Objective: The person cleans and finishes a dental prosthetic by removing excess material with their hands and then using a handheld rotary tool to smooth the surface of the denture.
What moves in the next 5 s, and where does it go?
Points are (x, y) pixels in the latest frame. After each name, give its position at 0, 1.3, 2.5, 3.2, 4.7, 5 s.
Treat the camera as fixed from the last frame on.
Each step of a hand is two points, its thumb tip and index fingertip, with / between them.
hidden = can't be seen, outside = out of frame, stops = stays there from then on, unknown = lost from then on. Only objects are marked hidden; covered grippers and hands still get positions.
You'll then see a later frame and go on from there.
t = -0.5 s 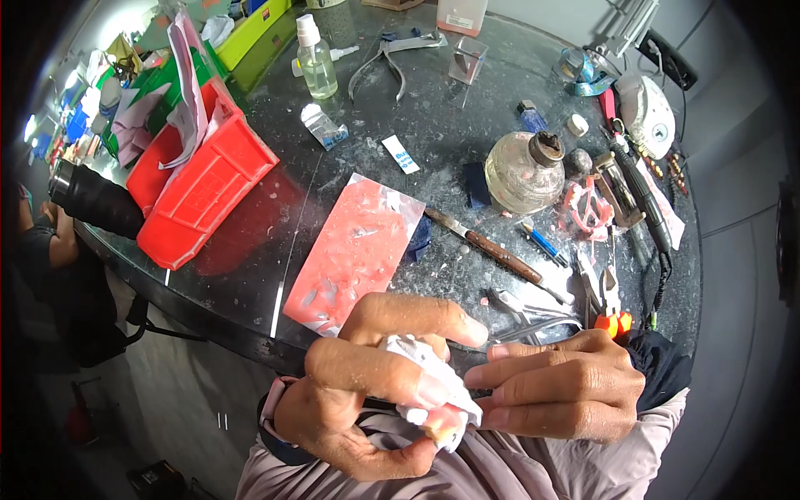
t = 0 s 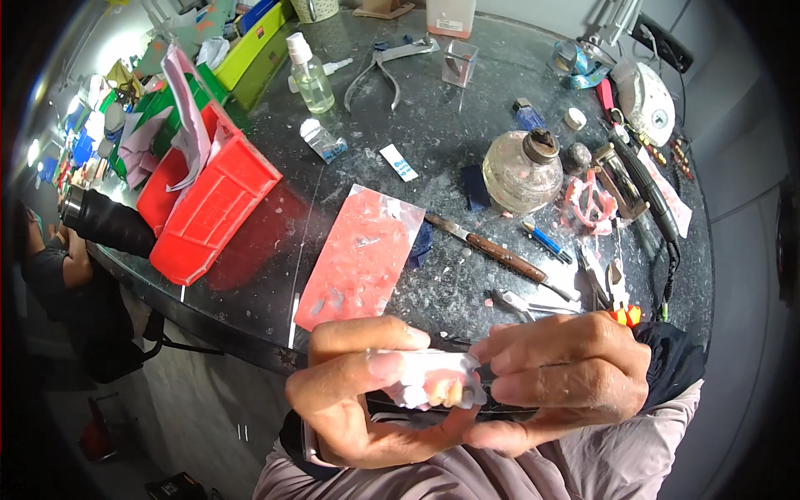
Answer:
white plaster dental cast with pink denture: (431, 379) (452, 383) (426, 380) (421, 382) (428, 399) (432, 395)
left hand: (491, 400)/(379, 360) (515, 389)/(412, 392) (498, 391)/(358, 379) (502, 422)/(362, 357) (465, 466)/(426, 338) (464, 465)/(442, 331)
right hand: (478, 411)/(499, 376) (462, 400)/(481, 395) (471, 394)/(488, 360) (455, 406)/(478, 379) (442, 424)/(486, 389) (450, 427)/(492, 393)

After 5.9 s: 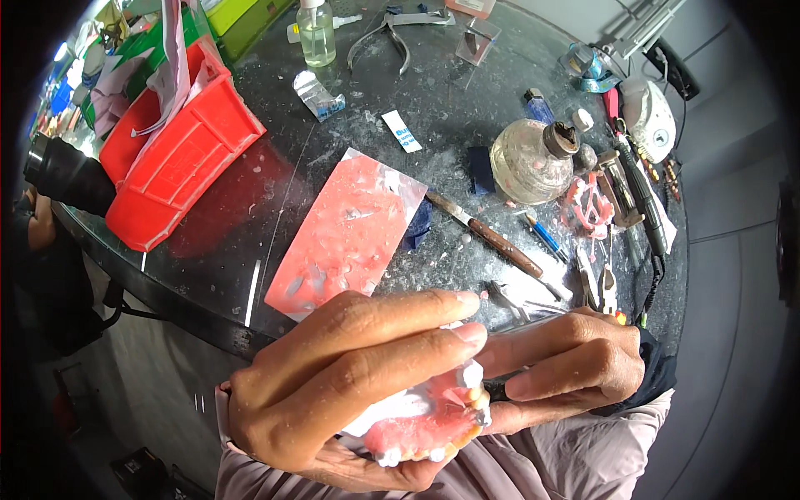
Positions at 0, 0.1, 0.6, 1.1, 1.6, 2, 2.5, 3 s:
white plaster dental cast with pink denture: (422, 412) (423, 409) (427, 413) (427, 409) (428, 408) (446, 396) (444, 417) (441, 390)
left hand: (486, 448)/(460, 327) (472, 441)/(466, 325) (482, 443)/(475, 327) (491, 425)/(473, 319) (489, 437)/(461, 331) (475, 439)/(452, 362) (483, 448)/(338, 411) (461, 419)/(307, 396)
right hand: (490, 413)/(512, 378) (493, 408)/(513, 375) (489, 414)/(511, 375) (510, 405)/(508, 396) (520, 400)/(512, 389) (516, 406)/(511, 389) (478, 421)/(489, 377) (479, 412)/(487, 377)

